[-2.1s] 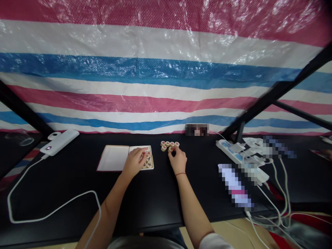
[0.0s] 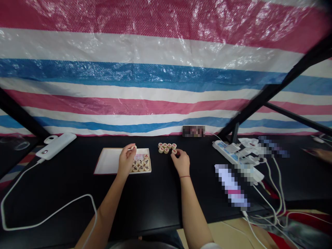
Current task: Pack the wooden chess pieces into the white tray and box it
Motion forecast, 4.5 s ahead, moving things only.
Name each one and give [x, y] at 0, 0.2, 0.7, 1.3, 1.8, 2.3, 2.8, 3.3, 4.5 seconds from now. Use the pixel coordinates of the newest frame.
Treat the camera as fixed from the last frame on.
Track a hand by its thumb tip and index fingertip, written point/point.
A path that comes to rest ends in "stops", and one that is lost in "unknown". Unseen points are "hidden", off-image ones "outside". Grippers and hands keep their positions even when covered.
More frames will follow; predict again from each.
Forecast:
round wooden chess piece: [133, 147] [136, 149] [150, 154] [173, 151] stops
round wooden chess piece: hidden hidden hidden hidden hidden hidden [146, 152] [142, 150] [178, 151]
left hand: [136, 148]/[134, 144] [138, 150]/[136, 145] [149, 159]/[154, 152] [143, 155]/[146, 152] [141, 154]/[144, 152] [146, 155]/[144, 157] [148, 153]/[148, 152] [144, 151]/[142, 149] [149, 158]/[151, 152]
right hand: [174, 152]/[174, 150] [172, 153]/[173, 151] [151, 156]/[150, 153] [172, 153]/[173, 149] [171, 153]/[173, 149] [149, 156]/[149, 151] [154, 154]/[151, 149] [174, 151]/[176, 146] [178, 150]/[180, 148]

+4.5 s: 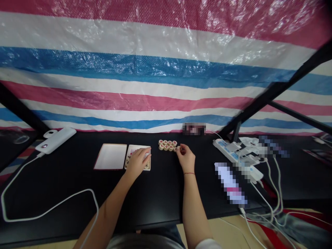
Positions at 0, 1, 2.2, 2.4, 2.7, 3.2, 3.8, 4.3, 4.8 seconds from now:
round wooden chess piece: hidden hidden hidden hidden hidden hidden [148, 150] [157, 151] [157, 151]
round wooden chess piece: hidden hidden hidden hidden hidden hidden [139, 150] [142, 150] [165, 152]
left hand: [149, 154]/[151, 149] [135, 148]/[138, 146] [134, 154]/[133, 157] [135, 155]/[134, 159] [135, 156]/[134, 159] [136, 160]/[138, 161] [142, 150]/[140, 149] [144, 154]/[143, 147] [147, 157]/[149, 150]
right hand: [178, 148]/[180, 145] [173, 148]/[173, 143] [153, 152]/[152, 147] [154, 152]/[152, 148] [154, 152]/[152, 148] [154, 152]/[152, 148] [150, 154]/[149, 149] [163, 155]/[161, 153] [159, 152]/[159, 146]

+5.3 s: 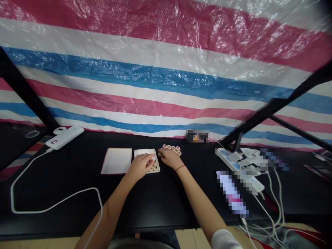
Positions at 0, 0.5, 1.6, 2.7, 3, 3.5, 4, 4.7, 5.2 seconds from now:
round wooden chess piece: [160, 154] [165, 161] [167, 160] [166, 157] hidden hidden hidden hidden hidden
round wooden chess piece: hidden hidden hidden hidden hidden hidden [154, 159] [170, 161] hidden
round wooden chess piece: hidden hidden hidden hidden hidden hidden [151, 155] [151, 155] [175, 156]
left hand: [152, 161]/[156, 157] [151, 161]/[154, 157] [151, 161]/[154, 157] [146, 158]/[149, 155] [142, 159]/[141, 163] [144, 162]/[143, 162] [152, 157]/[150, 156] [152, 159]/[153, 153] [156, 162]/[158, 153]
right hand: [163, 156]/[157, 153] [166, 161]/[166, 154] [167, 162]/[168, 159] [166, 158]/[166, 155] [156, 157]/[155, 158] [155, 157]/[154, 160] [155, 162]/[155, 159] [166, 161]/[166, 157] [173, 158]/[175, 154]

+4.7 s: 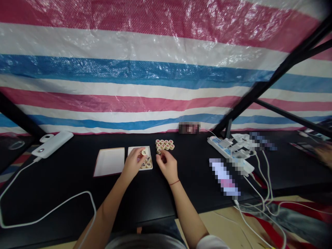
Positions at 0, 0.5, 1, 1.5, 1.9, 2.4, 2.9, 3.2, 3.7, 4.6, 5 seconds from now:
round wooden chess piece: [144, 152] [167, 150] [165, 151] stops
round wooden chess piece: hidden hidden hidden hidden hidden [145, 154] [138, 148] [139, 149] [167, 151] stops
left hand: [144, 155]/[145, 149] [149, 158]/[150, 149] [146, 157]/[148, 150] [138, 153]/[141, 150] [141, 157]/[141, 160] [145, 155]/[144, 155] [140, 151]/[139, 148] [142, 152]/[141, 146] [150, 160]/[152, 153] [144, 156]/[147, 151] [146, 155]/[146, 158]
right hand: [159, 156]/[158, 152] [166, 152]/[167, 148] [164, 154]/[165, 152] [163, 152]/[164, 150] [144, 172]/[147, 156] [146, 164]/[149, 153] [169, 152]/[171, 150] [168, 153]/[169, 150] [162, 155]/[163, 152] [169, 153]/[170, 150] [146, 169]/[151, 152]

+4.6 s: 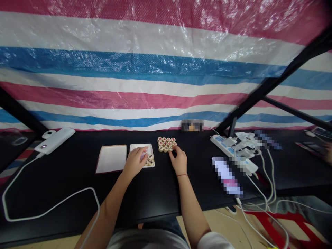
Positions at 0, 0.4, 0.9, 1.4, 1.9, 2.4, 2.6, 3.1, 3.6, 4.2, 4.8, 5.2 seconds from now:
round wooden chess piece: hidden hidden hidden [164, 150] [176, 150] [176, 151] hidden hidden hidden hidden hidden hidden
round wooden chess piece: hidden hidden hidden [149, 150] [141, 147] [154, 156] [169, 149] [176, 150] stops
left hand: [146, 154]/[149, 149] [148, 153]/[147, 156] [150, 155]/[149, 155] [150, 152]/[149, 151] [144, 150]/[144, 144] [152, 159]/[156, 152] [154, 159]/[157, 152] [150, 156]/[154, 153] [146, 154]/[150, 151] [130, 154]/[136, 152] [137, 162]/[137, 163] [136, 166]/[138, 164]
right hand: [171, 150]/[172, 148] [148, 166]/[153, 150] [148, 164]/[153, 148] [165, 153]/[166, 149] [176, 151]/[178, 148] [154, 158]/[155, 153] [168, 152]/[169, 148] [176, 151]/[176, 147] [177, 151]/[178, 146] [153, 153]/[149, 151] stops

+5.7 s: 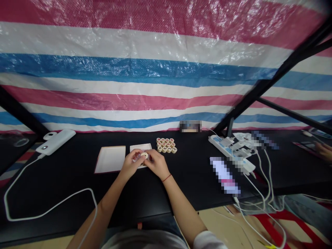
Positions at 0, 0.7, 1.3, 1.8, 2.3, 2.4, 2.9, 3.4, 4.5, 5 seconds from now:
round wooden chess piece: [146, 156] [161, 156] [159, 156] hidden hidden hidden hidden hidden hidden hidden
round wooden chess piece: [143, 154] [135, 148] [148, 158] [161, 154] stops
round wooden chess piece: hidden hidden hidden hidden hidden hidden hidden hidden [139, 150] [149, 158]
left hand: [143, 155]/[142, 153] [138, 151]/[136, 146] [149, 160]/[147, 158] [137, 157]/[138, 159] [140, 160]/[140, 162] [141, 161]/[140, 161] [140, 161]/[143, 161] [138, 160]/[140, 160] [140, 153]/[139, 151] [147, 160]/[149, 156]
right hand: [145, 158]/[143, 152] [161, 158]/[162, 157] [150, 164]/[146, 157] [160, 157]/[160, 155] [159, 158]/[159, 156] [154, 162]/[155, 157] [149, 168]/[149, 159] [147, 168]/[148, 160] [164, 157]/[164, 154] [152, 162]/[154, 155]

